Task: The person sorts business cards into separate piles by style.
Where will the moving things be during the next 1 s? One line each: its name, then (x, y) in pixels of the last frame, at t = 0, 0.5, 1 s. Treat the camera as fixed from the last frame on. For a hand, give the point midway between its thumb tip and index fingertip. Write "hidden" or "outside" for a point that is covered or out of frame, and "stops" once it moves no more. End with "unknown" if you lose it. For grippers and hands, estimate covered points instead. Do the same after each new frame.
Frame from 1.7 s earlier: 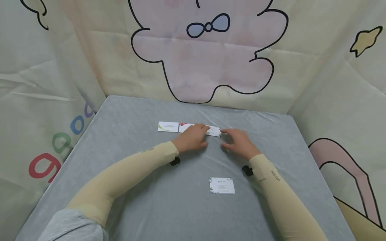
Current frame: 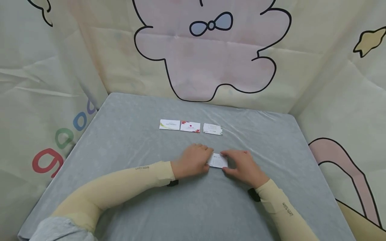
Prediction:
white business card with green leaf corners: (218, 161) (214, 129) (213, 129)
left hand: (211, 159) (211, 127) (211, 126)
right hand: (225, 162) (221, 131) (221, 129)

